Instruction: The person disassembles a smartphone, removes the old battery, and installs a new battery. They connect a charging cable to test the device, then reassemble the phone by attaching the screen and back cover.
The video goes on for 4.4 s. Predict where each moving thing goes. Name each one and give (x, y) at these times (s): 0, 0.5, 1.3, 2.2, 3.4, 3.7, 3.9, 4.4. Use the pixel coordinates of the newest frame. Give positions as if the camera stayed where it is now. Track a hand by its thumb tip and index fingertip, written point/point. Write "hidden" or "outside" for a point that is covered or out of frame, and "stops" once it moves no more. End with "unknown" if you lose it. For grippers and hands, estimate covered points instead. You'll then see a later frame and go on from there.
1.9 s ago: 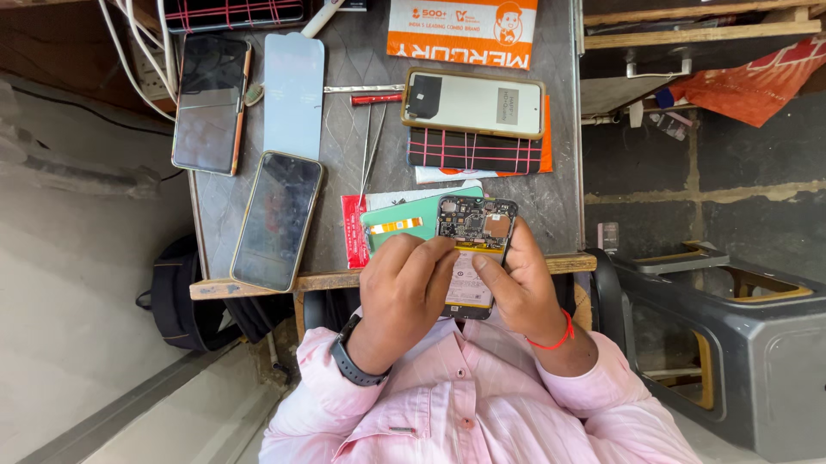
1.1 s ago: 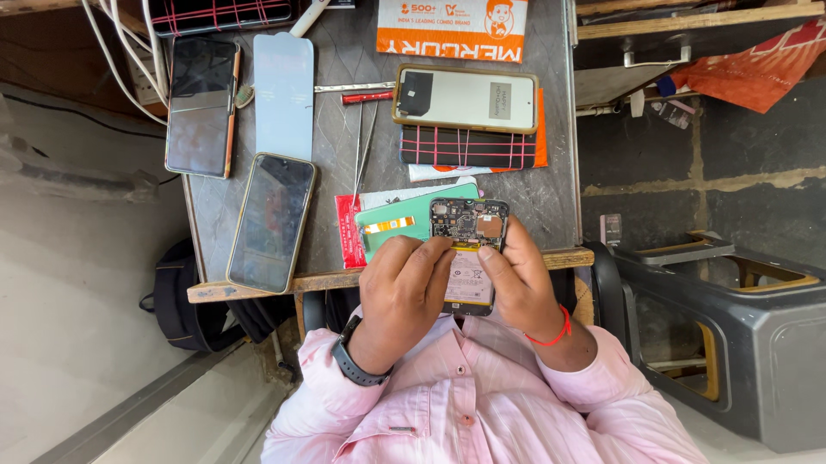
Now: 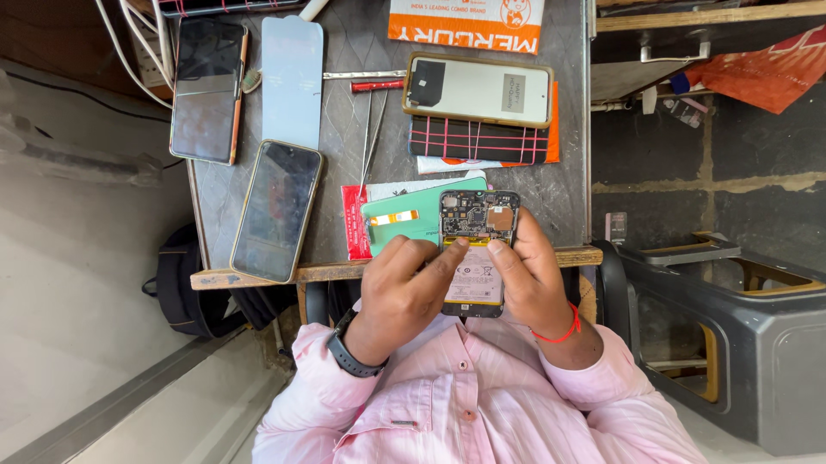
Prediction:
opened phone body with exposed battery: (478, 254) (485, 250) (536, 233) (542, 229) (560, 238) (567, 273) (573, 269) (562, 247)
replacement screen with green backing and orange flex: (413, 214) (413, 214) (424, 220) (431, 226) (460, 229) (495, 229) (509, 223) (495, 334)
left hand: (449, 265)/(466, 240) (440, 271)/(436, 242) (368, 241)/(378, 217) (357, 245)/(372, 243) (392, 249)/(400, 248) (424, 252)/(442, 242) (450, 236)/(462, 228) (412, 338)/(424, 292)
right hand: (492, 244)/(478, 207) (503, 241)/(491, 206) (559, 220)/(550, 179) (570, 216)/(555, 176) (586, 220)/(568, 180) (595, 250)/(570, 216) (601, 246)/(578, 213) (577, 242)/(573, 194)

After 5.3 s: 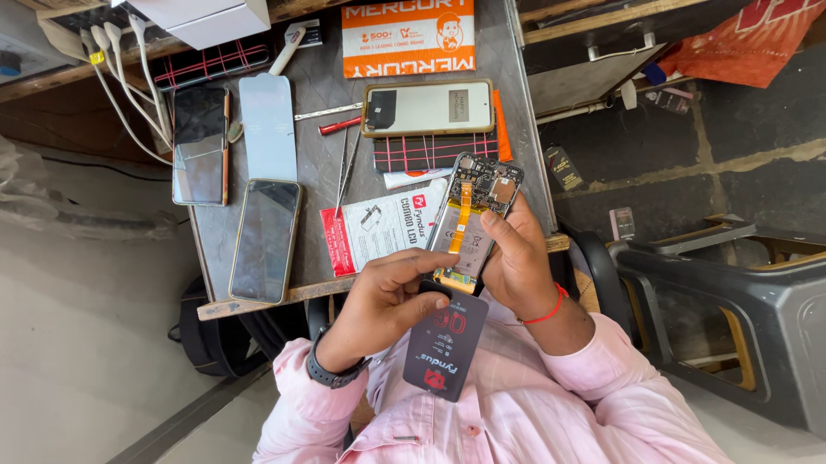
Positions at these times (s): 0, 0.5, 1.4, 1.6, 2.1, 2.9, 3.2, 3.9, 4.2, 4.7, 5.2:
replacement screen with green backing and orange flex: (445, 340) (450, 332) (443, 349) (444, 351) (442, 358) (439, 356) (438, 354) (434, 353) (435, 353) (432, 353) (428, 352)
left hand: (443, 305)/(453, 261) (452, 300)/(466, 257) (442, 316)/(450, 274) (443, 318)/(457, 278) (444, 330)/(462, 284) (443, 330)/(462, 285) (443, 331)/(463, 288) (437, 334)/(461, 292) stops
right hand: (487, 215)/(478, 175) (491, 210)/(476, 187) (490, 206)/(474, 184) (491, 206)/(474, 182) (478, 213)/(469, 189) (473, 219)/(465, 197) (473, 224)/(464, 198) (472, 227)/(465, 196) (474, 220)/(467, 193) (482, 209)/(470, 191) (474, 218)/(464, 194)

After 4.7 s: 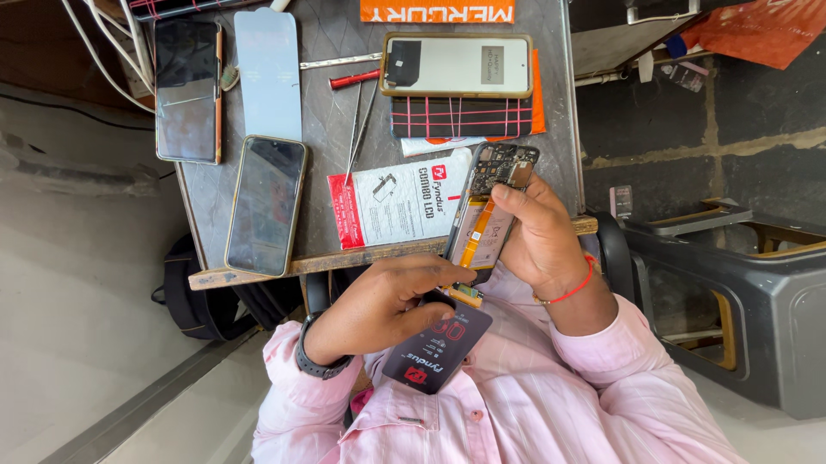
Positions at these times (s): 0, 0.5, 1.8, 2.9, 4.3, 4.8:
replacement screen with green backing and orange flex: (438, 343) (433, 341) (425, 338) (425, 334) (429, 328) (434, 325)
right hand: (498, 190)/(486, 169) (489, 200)/(479, 172) (484, 201)/(483, 176) (488, 204)/(486, 180) (511, 193)/(489, 166) (506, 190)/(490, 159)

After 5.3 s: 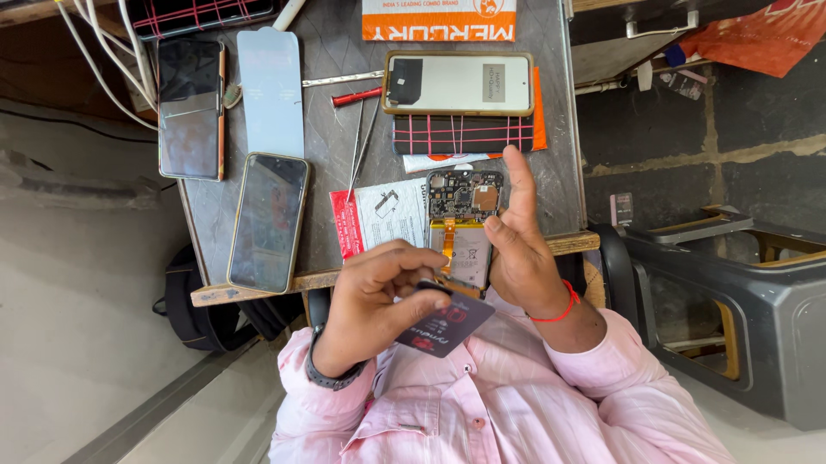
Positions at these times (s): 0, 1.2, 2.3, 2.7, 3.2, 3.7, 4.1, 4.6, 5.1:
opened phone body with exposed battery: (463, 229) (456, 244) (444, 235) (444, 204) (461, 173) (489, 132) (493, 124) (504, 120) (501, 124)
replacement screen with green backing and orange flex: (443, 321) (458, 317) (450, 302) (443, 277) (460, 249) (516, 193) (515, 186) (523, 182) (519, 190)
white charging cable: hidden hidden hidden hidden (384, 311) (384, 311) (384, 311) (378, 327) (405, 321)
left hand: (440, 303)/(440, 264) (449, 310)/(439, 301) (435, 276)/(424, 268) (428, 224)/(416, 207) (452, 191)/(436, 164) (353, 359)/(394, 322) (384, 360)/(395, 347) (384, 371)/(394, 344) (441, 342)/(444, 329)
right hand: (487, 223)/(507, 150) (459, 258)/(454, 217) (455, 247)/(438, 216) (475, 223)/(434, 206) (499, 218)/(439, 209) (585, 146)/(498, 145) (592, 137)/(501, 139) (599, 137)/(514, 136) (597, 143)/(508, 135)

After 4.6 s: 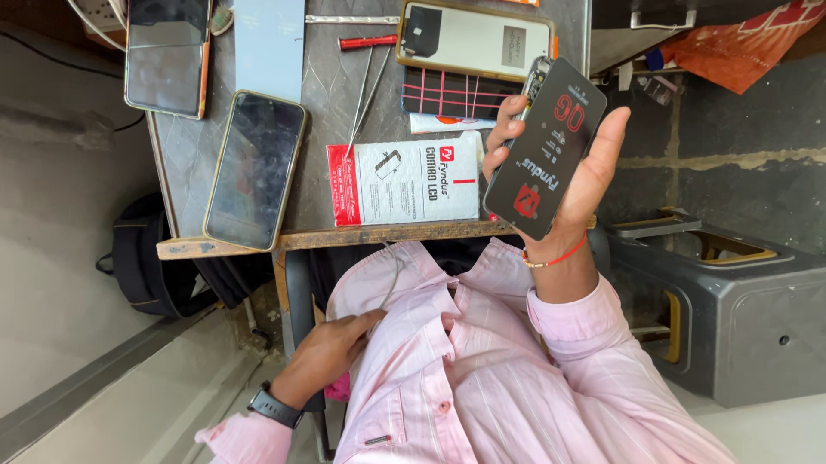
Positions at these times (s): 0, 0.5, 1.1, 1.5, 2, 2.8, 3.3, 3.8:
opened phone body with exposed battery: (536, 82) (536, 84) (535, 85) (535, 81) (577, 80) (564, 73) (528, 101) (519, 104)
replacement screen with green backing and orange flex: (546, 150) (544, 156) (539, 156) (538, 155) (565, 156) (552, 153) (527, 176) (517, 180)
white charging cable: (391, 284) (431, 275) (502, 259) (498, 248) (495, 245) (469, 265) (446, 312) (437, 316)
left hand: (364, 342)/(377, 315) (444, 308)/(450, 294) (490, 252)/(492, 247) (492, 244)/(493, 240) (492, 244)/(478, 247) (432, 248)/(404, 224) (208, 53)/(132, 4) (207, 44)/outside
right hand: (627, 111)/(546, 99) (628, 115)/(544, 95) (612, 121)/(542, 92) (608, 119)/(546, 93) (652, 137)/(582, 102) (636, 133)/(564, 98) (608, 144)/(532, 117) (598, 147)/(526, 110)

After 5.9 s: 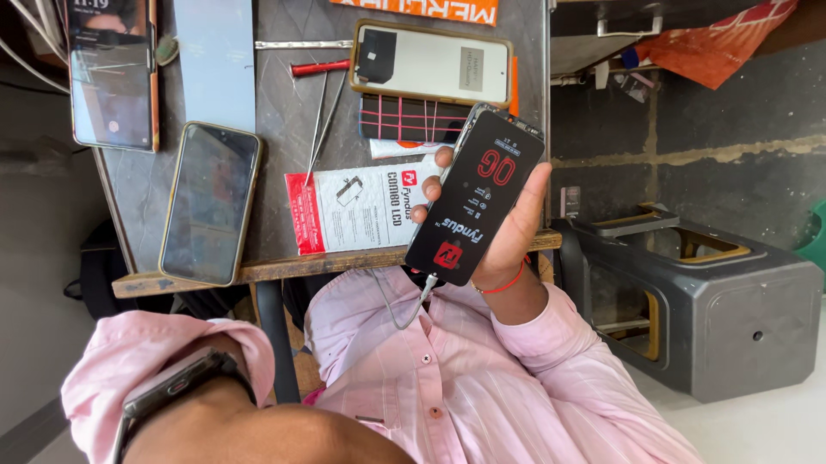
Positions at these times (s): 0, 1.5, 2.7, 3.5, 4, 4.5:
white charging cable: (405, 322) (404, 309) (402, 301) (403, 303) (412, 305) (415, 311)
left hand: outside (361, 213)/(373, 203) (417, 251)/(409, 189) (390, 212)/(388, 195) (391, 210)/(391, 203) (408, 224)/(398, 228)
right hand: (552, 164)/(474, 136) (544, 157)/(464, 137) (551, 174)/(474, 155) (550, 167)/(474, 146) (553, 165)/(468, 139) (551, 172)/(478, 121)

